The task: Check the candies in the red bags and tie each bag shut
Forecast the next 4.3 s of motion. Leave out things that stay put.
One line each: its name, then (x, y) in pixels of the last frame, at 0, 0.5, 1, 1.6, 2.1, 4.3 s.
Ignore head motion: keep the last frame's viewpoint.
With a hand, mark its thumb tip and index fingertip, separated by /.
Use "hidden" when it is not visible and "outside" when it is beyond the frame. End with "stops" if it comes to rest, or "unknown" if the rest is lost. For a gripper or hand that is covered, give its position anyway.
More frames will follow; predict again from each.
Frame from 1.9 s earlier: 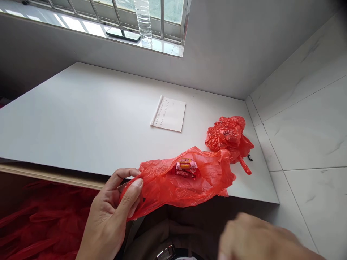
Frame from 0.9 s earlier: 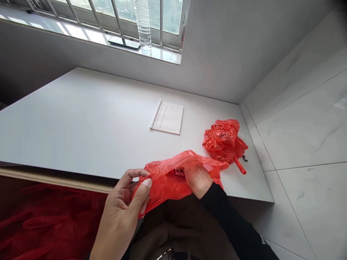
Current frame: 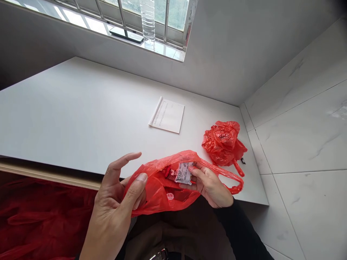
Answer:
left hand: (143, 176)/(140, 160) (172, 187)/(168, 191) (176, 189)/(174, 182) (173, 184)/(176, 184) (171, 180)/(175, 182) unknown
right hand: (190, 166)/(184, 164) (192, 175)/(181, 165) (196, 173)/(188, 170) (194, 176)/(191, 169) (194, 174)/(188, 170) unknown

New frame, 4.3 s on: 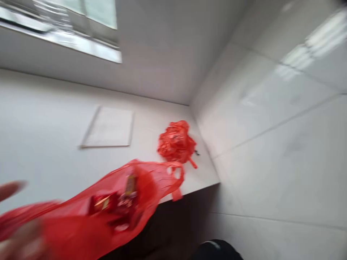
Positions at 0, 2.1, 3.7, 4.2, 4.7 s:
red plastic bag of candies: hidden (109, 205) (100, 227) (100, 222) (99, 224)

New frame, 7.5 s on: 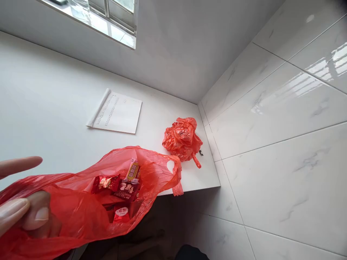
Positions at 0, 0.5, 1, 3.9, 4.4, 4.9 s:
red plastic bag of candies: hidden hidden (96, 209) (66, 218) hidden hidden

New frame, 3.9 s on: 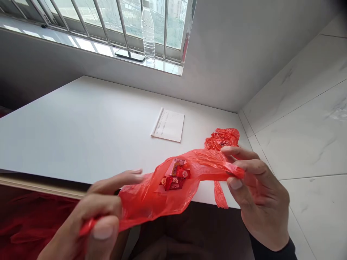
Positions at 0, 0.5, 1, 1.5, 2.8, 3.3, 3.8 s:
red plastic bag of candies: (171, 184) (191, 226) (168, 209) (175, 213) (149, 219) (151, 256) outside
right hand: (228, 177)/(232, 175) (206, 235)/(207, 237) (197, 255)/(183, 217) (198, 234)/(189, 211) outside unknown

